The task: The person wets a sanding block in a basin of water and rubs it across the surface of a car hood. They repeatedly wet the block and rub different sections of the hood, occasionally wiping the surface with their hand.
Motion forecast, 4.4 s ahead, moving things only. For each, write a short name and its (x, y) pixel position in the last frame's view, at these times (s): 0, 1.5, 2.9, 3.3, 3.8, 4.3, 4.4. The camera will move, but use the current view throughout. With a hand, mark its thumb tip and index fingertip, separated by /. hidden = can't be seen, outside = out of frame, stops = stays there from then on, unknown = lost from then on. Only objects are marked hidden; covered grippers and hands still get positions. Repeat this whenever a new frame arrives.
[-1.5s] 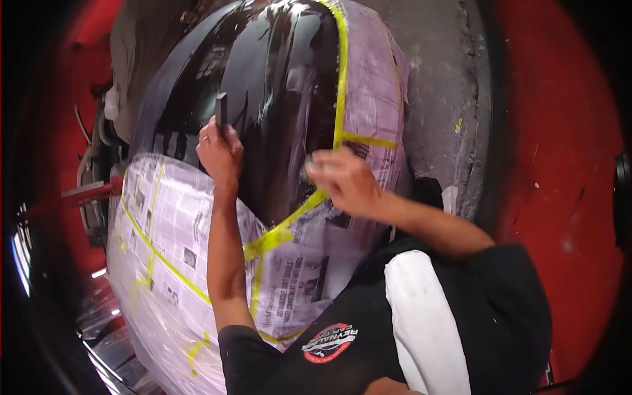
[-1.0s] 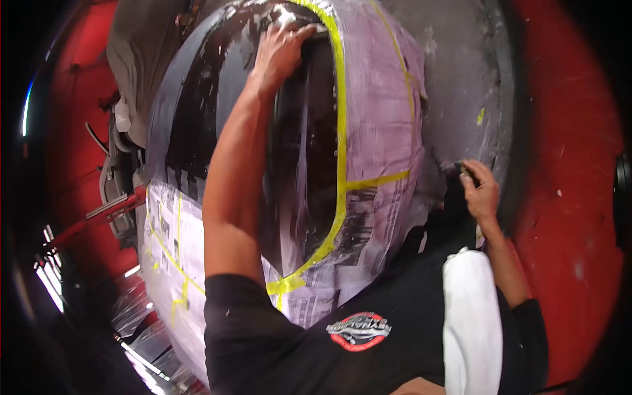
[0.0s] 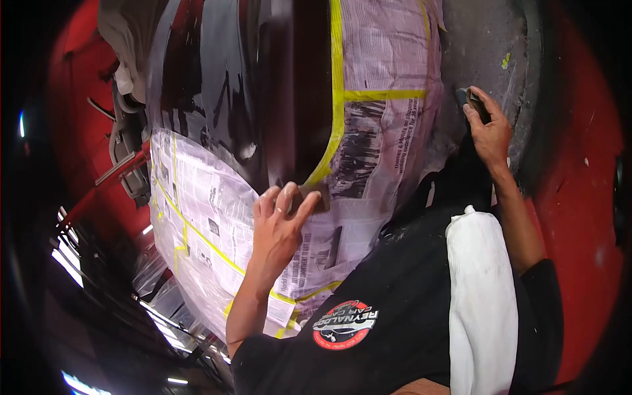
flat grey rubber squeegee block: (308, 199) (321, 176) (251, 88) (250, 86) (258, 90) stops
sanding block wrapped in sandpaper: (474, 105) (419, 18) (307, 24) (308, 27) (312, 18) (312, 61) (308, 14)
left hand: (288, 217)/(314, 190) (309, 192)/(320, 160) (248, 111)/(238, 81) (247, 105)/(238, 79) (257, 108)/(244, 79) stops
right hand: (470, 102)/(473, 85) (420, 22)/(417, 4) (307, 49)/(308, 27) (304, 47)/(306, 24) (302, 34)/(311, 18) (302, 55)/(306, 30) (302, 34)/(309, 14)

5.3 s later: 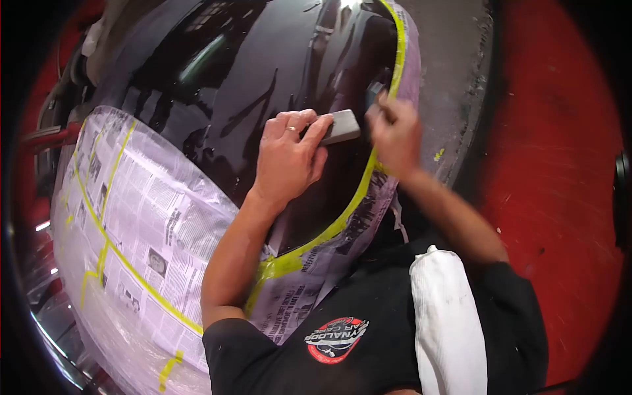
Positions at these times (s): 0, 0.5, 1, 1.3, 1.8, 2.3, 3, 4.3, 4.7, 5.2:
flat grey rubber squeegee block: (336, 127) (335, 127) (334, 127) (336, 127) (328, 119) (415, 58) (328, 177) (302, 178) stops
sanding block wrapped in sandpaper: (380, 101) (378, 107) (384, 75) (386, 80) (354, 136) (425, 109) (411, 119) (386, 116) (384, 99) (387, 126)
right hand: (366, 113)/(374, 97) (373, 109)/(377, 97) (374, 88)/(381, 78) (375, 99)/(383, 85) (363, 136)/(365, 114) (423, 103)/(426, 96) (408, 121)/(413, 109) (384, 128)/(387, 109) (385, 123)/(389, 104) (383, 139)/(391, 117)

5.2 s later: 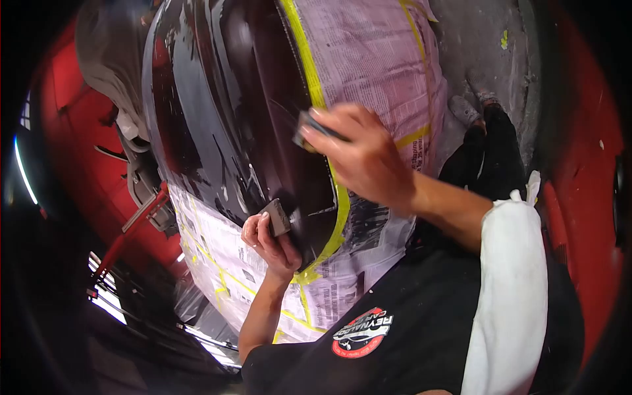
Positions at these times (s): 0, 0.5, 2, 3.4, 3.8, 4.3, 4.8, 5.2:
flat grey rubber squeegee block: (275, 218) (274, 218) (275, 217) (273, 218) (274, 218) (295, 210) outside (315, 202)
sanding block wrapped in sandpaper: (316, 132) (299, 138) (301, 165) (279, 86) (294, 162) (263, 48) (501, 61) (487, 54)
left hand: (282, 228)/(266, 211) (280, 228)/(264, 210) (281, 227)/(265, 208) (278, 228)/(263, 210) (278, 228)/(264, 210) (290, 220)/(287, 199) (246, 6)/outside (303, 214)/(314, 188)
right hand: (327, 144)/(306, 124) (304, 147)/(296, 132) (302, 160)/(290, 140) (294, 122)/(276, 99) (299, 154)/(284, 130) (283, 73)/(270, 59) (490, 64)/(494, 48) (473, 51)/(474, 30)

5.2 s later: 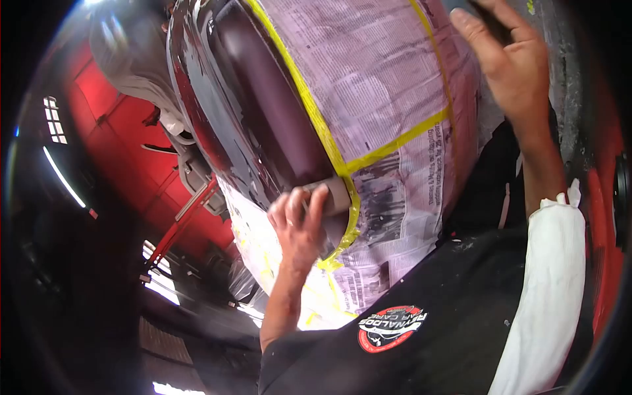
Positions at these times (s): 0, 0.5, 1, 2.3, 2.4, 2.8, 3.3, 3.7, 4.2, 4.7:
flat grey rubber squeegee block: (326, 197) (324, 207) (306, 232) (299, 228) (298, 228) stops
sanding block wrapped in sandpaper: (482, 17) (304, 106) (263, 87) (249, 81) (278, 125) (295, 149) (268, 103) (301, 147) (249, 78) (283, 125)
left hand: (317, 208)/(321, 185) (329, 214)/(323, 201) (316, 231)/(306, 228) (301, 233)/(291, 223) (298, 232)/(288, 222) stops
right hand: (462, 16)/outside (327, 115)/(313, 88) (287, 121)/(272, 103) (269, 106)/(259, 88) (286, 135)/(278, 119) (303, 155)/(286, 142) (281, 129)/(272, 113) (294, 152)/(294, 131) (265, 108)/(261, 87) (296, 137)/(281, 123)

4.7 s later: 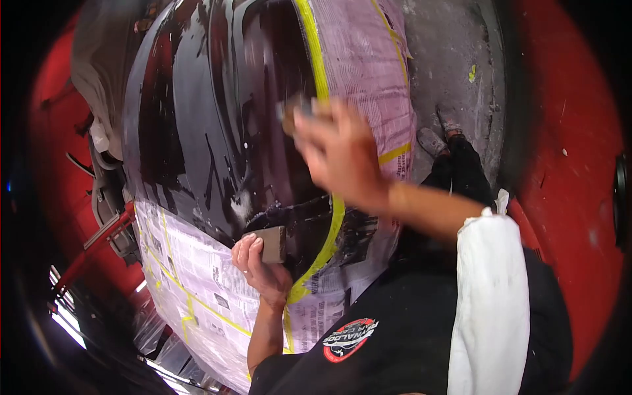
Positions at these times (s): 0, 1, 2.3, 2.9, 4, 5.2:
flat grey rubber squeegee block: (266, 244) (264, 244) outside (315, 261) (250, 131) (296, 299)
sanding block wrapped in sandpaper: (297, 115) (288, 61) (470, 118) (454, 103) (492, 107) (488, 52)
left hand: (268, 249)/(257, 237) (263, 249)/(253, 236) (267, 9)/outside (300, 273)/(319, 246) (234, 166)/(244, 134) (289, 309)/(288, 293)
right hand: (305, 131)/(298, 112) (294, 98)/(290, 82) (469, 118)/(470, 113) (452, 106)/(454, 96) (490, 110)/(492, 98) (480, 60)/(480, 47)

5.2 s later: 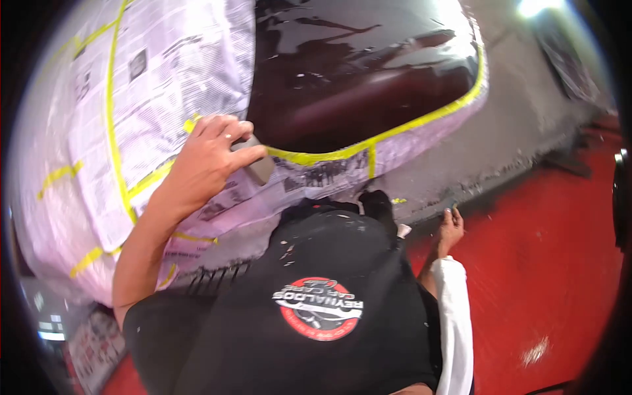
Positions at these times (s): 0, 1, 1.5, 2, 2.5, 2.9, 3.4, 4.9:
flat grey rubber squeegee block: (255, 160) (267, 129) (408, 75) (477, 43) (455, 114) (444, 84) (499, 35) (483, 28)
sanding block wrapped in sandpaper: (453, 211) (496, 115) (502, 91) (522, 82) (521, 82) (510, 62) (509, 65) (501, 54)
left hand: (228, 159)/(258, 148) (279, 130)/(250, 118) (415, 83)/(402, 66) (480, 54)/(474, 37) (458, 116)/(456, 114) (445, 98)/(442, 91) (498, 52)/(491, 35) (487, 37)/(478, 28)
right hand: (447, 208)/(453, 206) (493, 116)/(493, 113) (501, 93)/(502, 90) (521, 84)/(520, 81) (521, 85)/(520, 84) (512, 68)/(509, 63) (510, 70)/(507, 64) (502, 57)/(499, 54)

